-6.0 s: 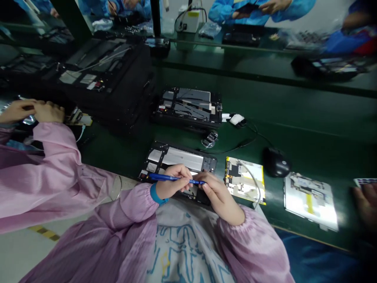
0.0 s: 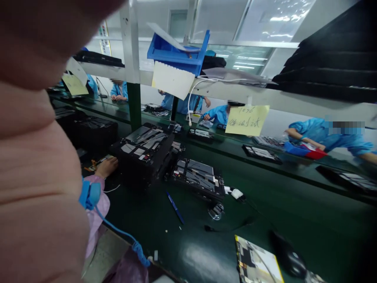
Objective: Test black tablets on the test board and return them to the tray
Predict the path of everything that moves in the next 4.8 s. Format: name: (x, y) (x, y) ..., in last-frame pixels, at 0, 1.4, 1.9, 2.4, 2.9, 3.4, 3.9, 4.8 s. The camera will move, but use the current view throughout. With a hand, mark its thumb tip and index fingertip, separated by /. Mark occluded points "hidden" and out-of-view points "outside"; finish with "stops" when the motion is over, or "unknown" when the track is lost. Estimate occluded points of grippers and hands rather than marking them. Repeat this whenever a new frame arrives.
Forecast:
small dark tissue packet: hidden hidden hidden outside (125, 278) (126, 280) outside (119, 279)

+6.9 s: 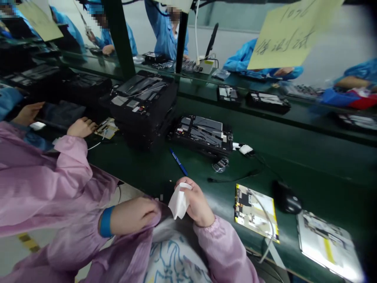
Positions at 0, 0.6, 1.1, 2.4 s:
white tissue: (180, 200) (174, 196) (191, 211) (195, 191)
left hand: (159, 211)/(165, 208) (171, 194)/(168, 194) (179, 202)/(169, 210) (189, 195)/(187, 180)
right hand: (178, 190)/(180, 185) (180, 196)/(179, 189) (207, 188)/(194, 195) (191, 193)/(189, 190)

